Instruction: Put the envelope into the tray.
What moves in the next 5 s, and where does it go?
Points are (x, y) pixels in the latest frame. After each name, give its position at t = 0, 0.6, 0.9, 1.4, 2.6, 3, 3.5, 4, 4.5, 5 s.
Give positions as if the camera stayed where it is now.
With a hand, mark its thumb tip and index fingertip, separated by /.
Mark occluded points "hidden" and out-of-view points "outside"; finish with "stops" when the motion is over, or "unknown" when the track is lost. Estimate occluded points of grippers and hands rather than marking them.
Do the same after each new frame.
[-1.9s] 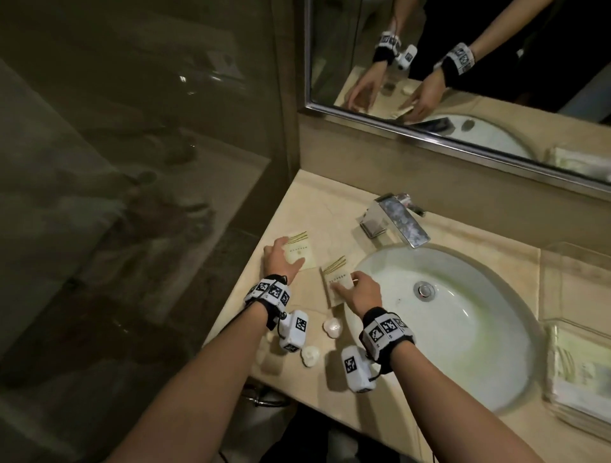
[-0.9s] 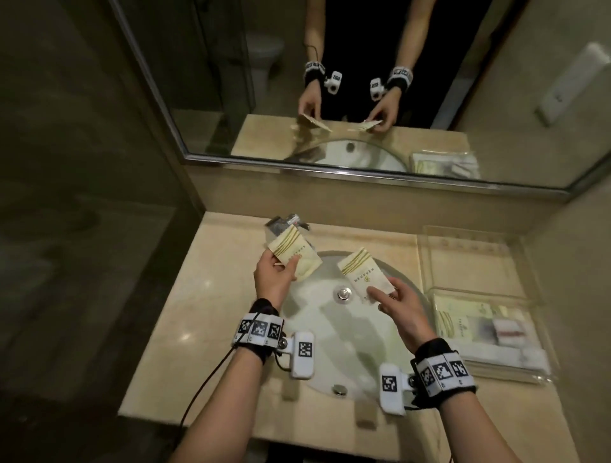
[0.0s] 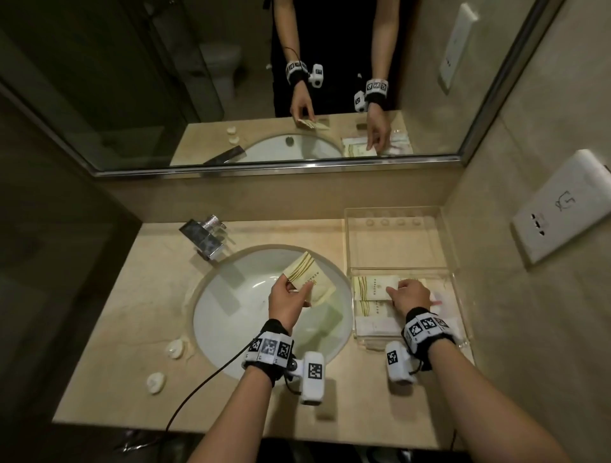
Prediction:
pale yellow striped envelope: (310, 278) (313, 289) (321, 287) (388, 281) (381, 285) stops
pale yellow striped envelope: (378, 287) (373, 286) (372, 284) (363, 282) hidden hidden hidden hidden hidden hidden
small white packet with red stripe: (432, 301) (432, 301) (432, 301) hidden (407, 303) (413, 304) (419, 302) (422, 307) stops
left hand: (310, 284)/(302, 272) (311, 294)/(304, 286) (317, 292)/(315, 287) (348, 289)/(344, 286) (392, 295)/(401, 285) (385, 293)/(398, 285) (406, 298)/(401, 294) (410, 294)/(396, 291) (390, 286)/(389, 281) (384, 298)/(388, 281)
right hand: (389, 289)/(398, 289) (367, 300)/(377, 289) (364, 287)/(371, 285) (398, 280)/(404, 276) (401, 309)/(406, 296) (407, 307)/(413, 301) (416, 298)/(424, 293) (420, 301)/(432, 292) (433, 307)/(446, 287) (428, 311)/(436, 295)

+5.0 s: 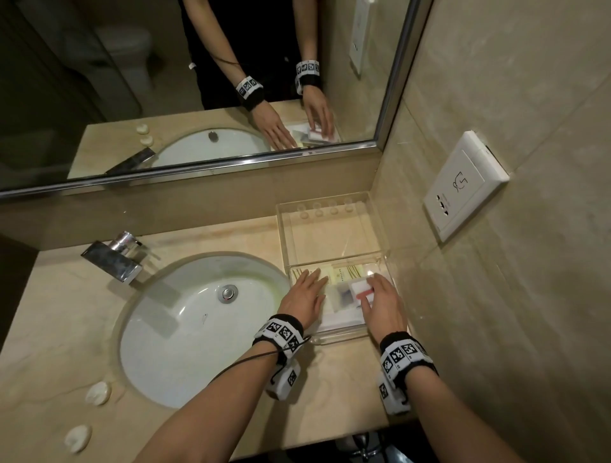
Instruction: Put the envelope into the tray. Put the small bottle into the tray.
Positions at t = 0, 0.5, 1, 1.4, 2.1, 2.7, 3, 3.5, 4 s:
small white-capped bottle: (98, 392) (98, 392) (98, 392) (96, 392) (120, 365) (272, 290) (336, 286) (352, 275) (349, 274)
small white-capped bottle: (77, 438) (77, 438) (77, 438) (77, 438) (76, 407) (231, 305) (303, 291) (327, 274) (330, 276)
left hand: (322, 292)/(324, 274) (301, 280)/(305, 277) (140, 342)/(147, 338) (48, 446)/(43, 434) (77, 426)/(66, 405) (235, 323)/(228, 303) (310, 309)/(302, 286) (333, 288)/(330, 268) (340, 275)/(339, 269)
right hand: (365, 297)/(370, 279) (348, 289)/(357, 274) (178, 333)/(179, 328) (75, 405)/(72, 394) (98, 392)/(91, 373) (254, 310)/(260, 287) (323, 294)/(332, 284) (355, 280)/(357, 273) (350, 278)/(352, 265)

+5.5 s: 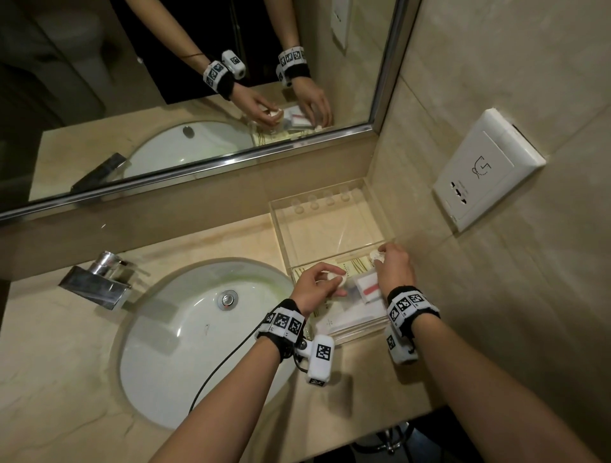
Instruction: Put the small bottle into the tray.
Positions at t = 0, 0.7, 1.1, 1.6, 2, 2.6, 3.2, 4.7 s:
small white-capped bottle: (336, 279) (345, 263) (355, 265) (365, 262) stops
left hand: (341, 279)/(343, 274) (344, 276)/(344, 262) (345, 275)/(345, 256) (351, 267)/(359, 262) (355, 285)/(371, 258) (354, 276)/(366, 259) (355, 281)/(370, 266) (309, 298)/(312, 287)
right hand: (381, 260)/(380, 252) (353, 253)/(351, 263) (361, 270)/(362, 263) (368, 265)/(375, 258) (376, 266)/(377, 249) (382, 266)/(381, 252) (378, 280)/(381, 270) (373, 287)/(378, 273)

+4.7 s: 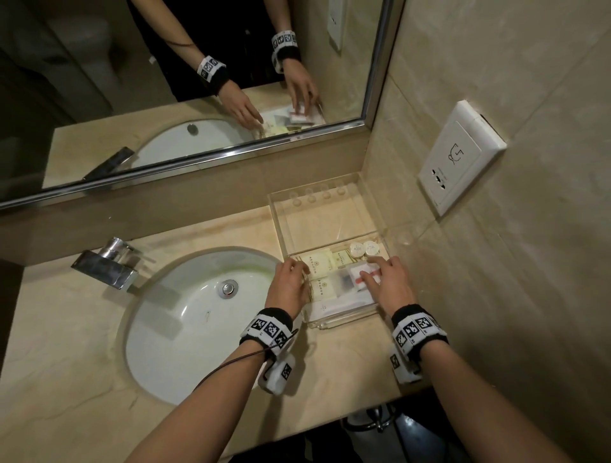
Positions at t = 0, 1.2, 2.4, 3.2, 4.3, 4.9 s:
left hand: (304, 282)/(307, 272) (328, 306)/(333, 303) (313, 279)/(330, 259) (369, 277)/(360, 267) (336, 277)/(344, 262) (314, 273)/(312, 266)
right hand: (364, 272)/(370, 261) (349, 290)/(352, 267) (350, 252)/(360, 247) (369, 274)/(377, 256) (385, 282)/(375, 260) (385, 285)/(389, 280)

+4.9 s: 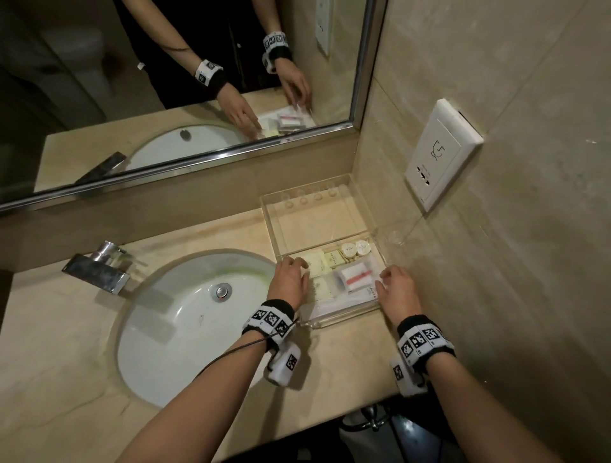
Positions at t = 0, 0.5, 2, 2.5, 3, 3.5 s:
clear plastic tray: (336, 280) (338, 280) (333, 264) (326, 245) (323, 236) (315, 215)
left hand: (306, 272)/(304, 266) (299, 319)/(300, 305) (296, 299)/(292, 288) (285, 277)/(287, 278) (294, 278)/(297, 275) (296, 266)/(300, 257)
right hand: (376, 282)/(380, 278) (374, 298)/(376, 297) (386, 269)/(377, 276) (365, 267)/(363, 268) (358, 262)/(356, 265) (350, 241)/(347, 237)

